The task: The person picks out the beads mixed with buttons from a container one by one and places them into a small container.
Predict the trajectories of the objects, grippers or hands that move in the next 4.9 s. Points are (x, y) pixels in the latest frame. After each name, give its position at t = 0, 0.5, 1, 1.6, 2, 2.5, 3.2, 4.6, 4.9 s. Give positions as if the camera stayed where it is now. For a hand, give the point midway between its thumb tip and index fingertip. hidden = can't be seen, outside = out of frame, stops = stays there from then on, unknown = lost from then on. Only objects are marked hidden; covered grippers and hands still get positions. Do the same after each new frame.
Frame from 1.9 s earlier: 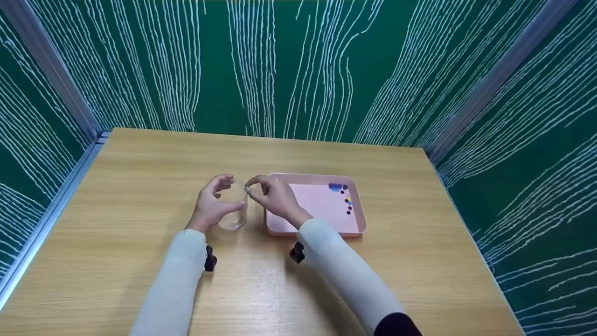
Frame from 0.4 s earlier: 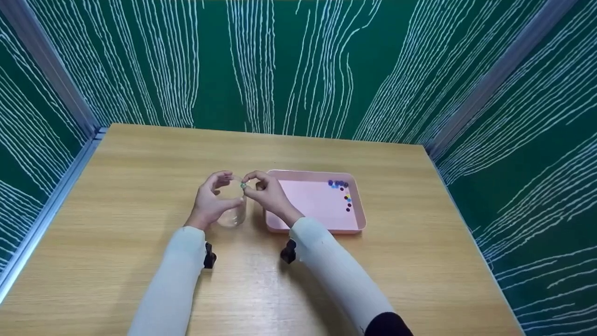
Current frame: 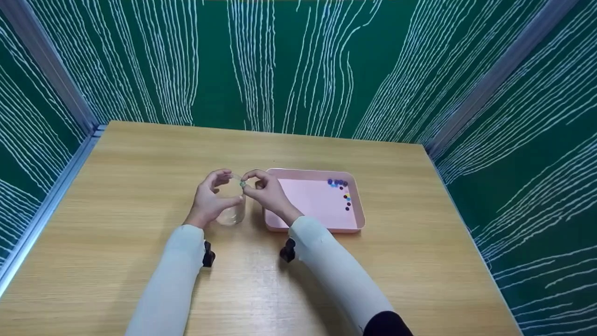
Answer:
right hand: (255, 182) (254, 181) (255, 181) (264, 172) (277, 172) (284, 177) (283, 181) (278, 183) (278, 184)

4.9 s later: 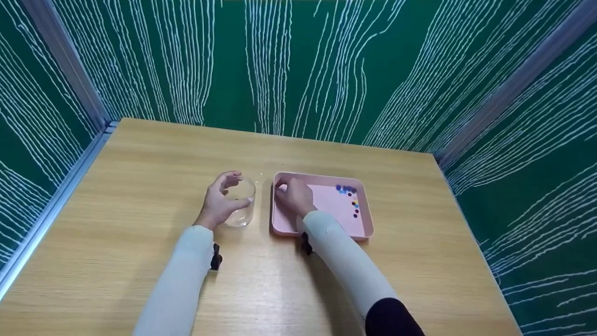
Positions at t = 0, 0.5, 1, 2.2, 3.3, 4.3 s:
small white bead: hidden hidden hidden (283, 190) (274, 183) (256, 185)
right hand: (286, 188) (290, 188) (293, 189) (295, 190) (285, 182) (268, 183)

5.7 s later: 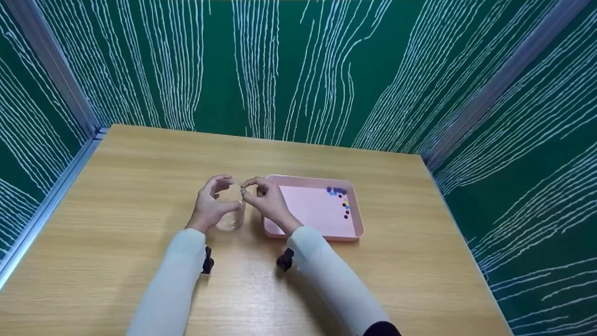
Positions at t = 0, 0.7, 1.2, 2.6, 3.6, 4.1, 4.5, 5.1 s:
right hand: (254, 188) (255, 188) (254, 187) (254, 188) (254, 188) (256, 187) (260, 186) (275, 181)

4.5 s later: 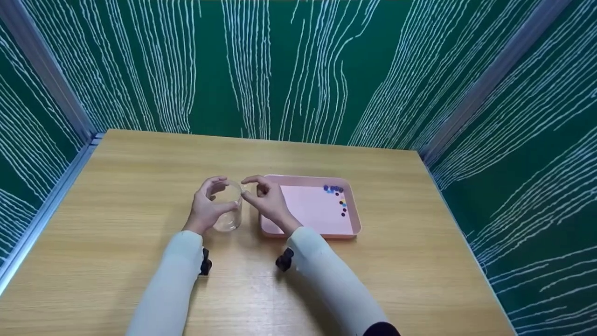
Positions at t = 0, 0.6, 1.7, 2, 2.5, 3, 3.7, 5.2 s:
right hand: (255, 186) (271, 181) (304, 170) (313, 168) (326, 168) (339, 169) (352, 178) (353, 190)

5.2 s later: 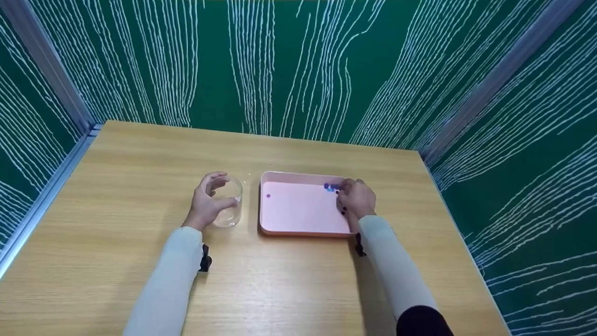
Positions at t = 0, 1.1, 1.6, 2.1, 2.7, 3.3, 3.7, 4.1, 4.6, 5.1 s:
small pale blue bead: hidden hidden hidden hidden hidden (336, 181) (330, 180) (322, 178) (312, 178) (300, 178)
right hand: (353, 188) (355, 188) (354, 188) (354, 187) (354, 183) (351, 176) (344, 175) (335, 174) (325, 176) (312, 176)

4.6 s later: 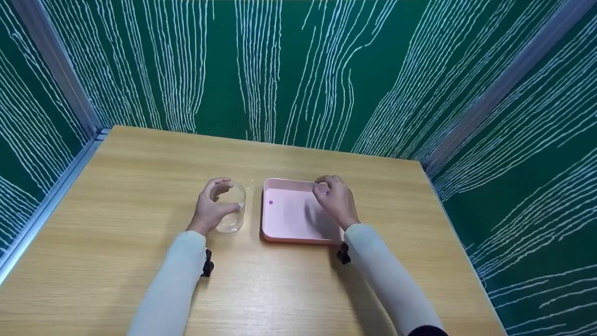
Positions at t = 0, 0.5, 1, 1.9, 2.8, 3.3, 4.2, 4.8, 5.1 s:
small pale blue bead: (314, 186) (302, 185) (291, 185) (273, 186) (256, 192) (250, 194) (249, 196) (246, 191) (243, 193)
right hand: (327, 184) (315, 183) (303, 182) (286, 183) (267, 188) (262, 191) (261, 194) (257, 189) (255, 190)

